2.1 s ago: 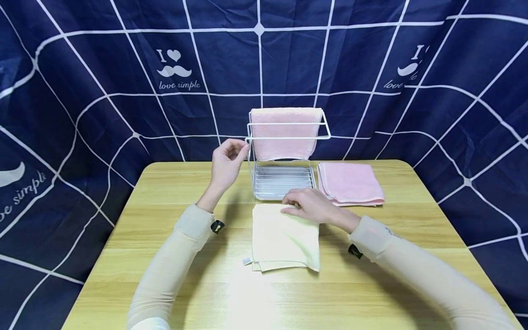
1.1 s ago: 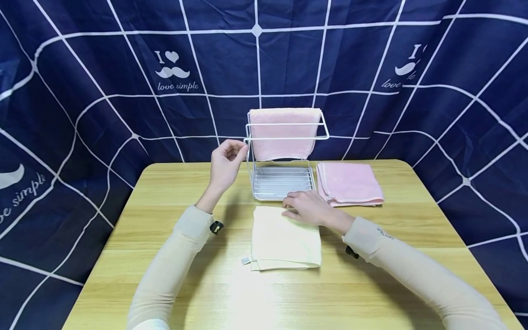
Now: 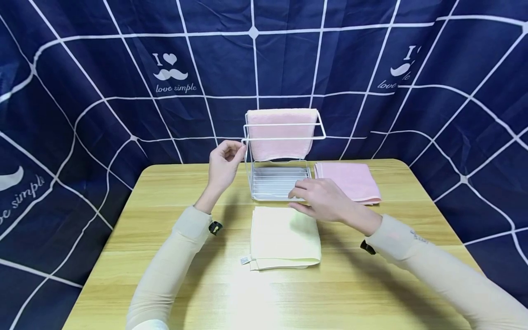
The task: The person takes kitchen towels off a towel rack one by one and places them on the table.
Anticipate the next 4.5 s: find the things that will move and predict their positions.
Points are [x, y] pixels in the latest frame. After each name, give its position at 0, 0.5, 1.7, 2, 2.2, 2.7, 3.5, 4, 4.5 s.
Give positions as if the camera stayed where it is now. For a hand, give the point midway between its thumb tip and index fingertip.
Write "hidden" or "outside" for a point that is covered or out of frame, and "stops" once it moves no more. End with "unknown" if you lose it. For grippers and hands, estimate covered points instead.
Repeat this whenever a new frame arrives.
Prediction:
right hand: [298, 204] [296, 191] [298, 133] [296, 123] [294, 118] [287, 111] stops

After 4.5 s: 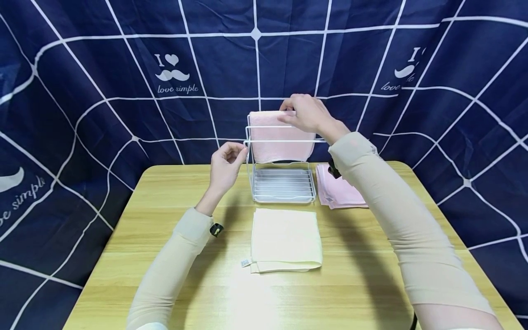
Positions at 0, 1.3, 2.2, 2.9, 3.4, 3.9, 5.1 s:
pink towel: [283, 137] [281, 131] [287, 116] [293, 106] [301, 100] [312, 95] [350, 85]
right hand: [288, 114] [289, 108] [299, 91] [313, 78] [325, 75] [343, 69] [389, 53]

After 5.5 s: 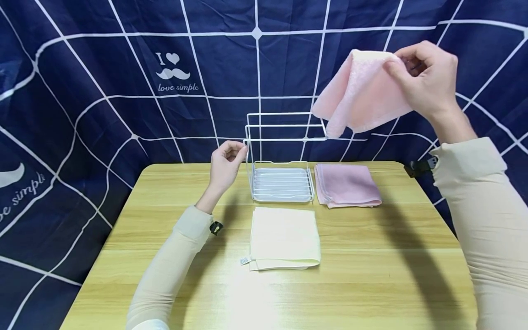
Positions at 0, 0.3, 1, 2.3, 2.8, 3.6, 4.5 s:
pink towel: [363, 93] [369, 102] [389, 129] [379, 198] [382, 218] [387, 248] [383, 254]
right hand: [399, 59] [409, 70] [422, 101] [403, 179] [403, 200] [403, 234] [397, 241]

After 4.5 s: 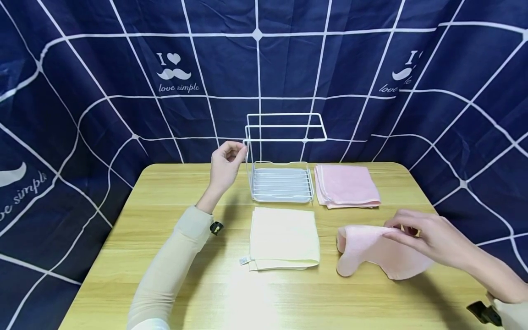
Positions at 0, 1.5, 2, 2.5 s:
pink towel: [383, 249] [364, 243] stops
right hand: [396, 236] [367, 217] [363, 216] [359, 216]

